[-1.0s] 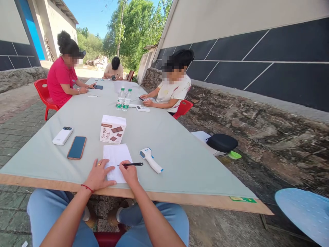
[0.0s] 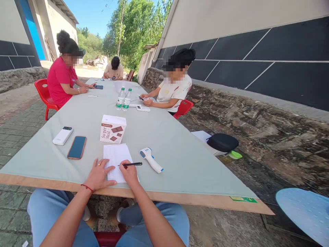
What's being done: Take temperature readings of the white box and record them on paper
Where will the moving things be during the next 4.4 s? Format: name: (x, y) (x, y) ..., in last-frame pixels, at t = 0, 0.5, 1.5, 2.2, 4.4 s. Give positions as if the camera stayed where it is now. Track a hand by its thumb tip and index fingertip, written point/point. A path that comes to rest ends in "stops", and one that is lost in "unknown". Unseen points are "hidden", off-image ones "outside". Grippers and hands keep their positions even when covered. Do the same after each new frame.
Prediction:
black pen: (131, 164) (131, 164) (136, 174) (141, 181) (114, 165)
white paper record sheet: (119, 161) (119, 161) (118, 162) (123, 166) (125, 166)
left hand: (116, 184)/(114, 168) (116, 184)/(115, 168) (115, 179)/(113, 173) (103, 164)/(103, 164) unknown
right hand: (121, 165)/(120, 166) (122, 165)/(121, 166) (130, 161)/(127, 158) (138, 163)/(138, 166) (145, 161)/(148, 160)

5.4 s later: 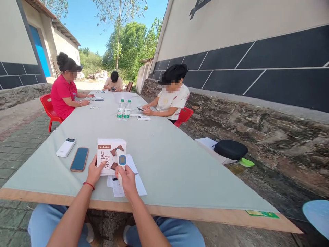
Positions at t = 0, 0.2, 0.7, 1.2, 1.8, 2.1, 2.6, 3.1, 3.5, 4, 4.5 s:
white and blue infrared thermometer: (122, 163) (123, 163) (123, 163) (122, 163) (128, 166) (135, 169) (141, 171) (141, 171) (142, 171) (146, 162) (151, 167)
right hand: (118, 165)/(119, 172) (118, 165)/(118, 172) (118, 166)/(119, 172) (119, 166)/(119, 173) (121, 172)/(121, 172) (126, 174)/(125, 173) (131, 176)/(130, 177) (132, 175)/(131, 178) (134, 174)/(133, 180) (142, 169)/(145, 164) (148, 172)/(149, 166)

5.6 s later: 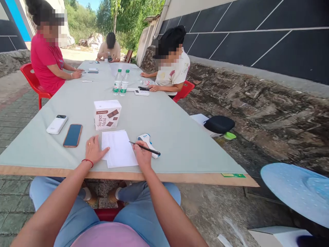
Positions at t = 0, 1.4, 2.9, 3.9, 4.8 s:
black pen: (145, 148) (123, 155) (126, 154) (129, 154) (131, 153)
left hand: (108, 147)/(98, 135) (115, 156)/(105, 143) stops
right hand: (136, 144)/(135, 143) (122, 153)/(122, 155) (122, 153)/(122, 154) stops

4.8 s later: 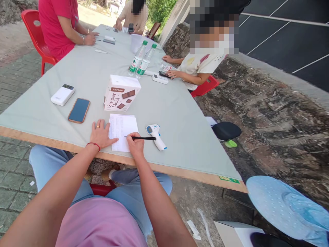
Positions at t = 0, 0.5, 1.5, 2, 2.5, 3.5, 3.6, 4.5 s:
white Super Meal box: (122, 94) (122, 94) (122, 94) (121, 90) (121, 86) (132, 88) (132, 88) (134, 86)
white and blue infrared thermometer: (156, 137) (156, 137) (156, 137) (153, 129) (154, 94) (140, 98) stops
black pen: (141, 138) (140, 137) (128, 127) (124, 119) stops
left hand: (118, 139)/(109, 125) (117, 138)/(109, 124) (113, 133)/(106, 120) unknown
right hand: (129, 137)/(128, 138) (128, 137)/(128, 138) (137, 129)/(134, 128) (149, 135)/(156, 131) (145, 105)/(143, 108) (133, 109)/(131, 115) stops

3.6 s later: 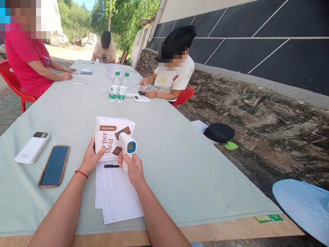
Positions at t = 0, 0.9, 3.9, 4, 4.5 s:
white Super Meal box: (114, 139) (115, 137) (103, 135) stops
white and blue infrared thermometer: (127, 148) (127, 148) (146, 166) stops
black pen: (114, 166) (114, 166) (119, 166) (121, 165) (152, 202)
left hand: (107, 148)/(101, 135) (109, 152)/(99, 133) (102, 152)/(83, 134) (103, 154)/(82, 135) (107, 164)/(88, 136)
right hand: (123, 154)/(121, 162) (122, 153)/(120, 160) (130, 169)/(127, 169) (131, 169)/(129, 170) (127, 194)/(126, 192)

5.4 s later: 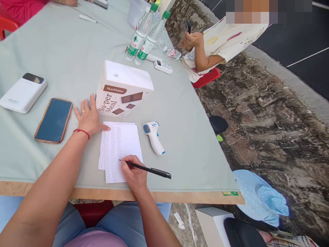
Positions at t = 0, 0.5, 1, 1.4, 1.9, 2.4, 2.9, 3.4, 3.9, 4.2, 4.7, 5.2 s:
white and blue infrared thermometer: (154, 137) (154, 137) (154, 137) (154, 137) (154, 137) (154, 137) (154, 137) (154, 137) (154, 137) (154, 137) (154, 137) (152, 131)
black pen: (146, 169) (146, 169) (148, 168) (146, 168) (146, 168) (146, 169) (147, 168) (147, 168) (148, 167) (151, 168) (126, 157) (121, 140)
left hand: (108, 130)/(93, 95) (108, 131)/(93, 95) (108, 130)/(93, 95) (109, 130)/(93, 95) (109, 130)/(93, 95) (109, 130)/(93, 95) (109, 130)/(93, 95) (109, 130)/(93, 96) (109, 130)/(93, 95) (109, 130)/(93, 95) (105, 113)/(91, 84) (104, 110)/(98, 92)
right hand: (123, 162)/(122, 163) (123, 162)/(122, 164) (124, 162)/(123, 163) (124, 161)/(123, 164) (124, 162)/(123, 164) (125, 162)/(124, 164) (125, 161)/(124, 163) (125, 162)/(124, 164) (126, 161)/(125, 162) (127, 160)/(127, 162) (136, 150)/(135, 142) (145, 138)/(155, 130)

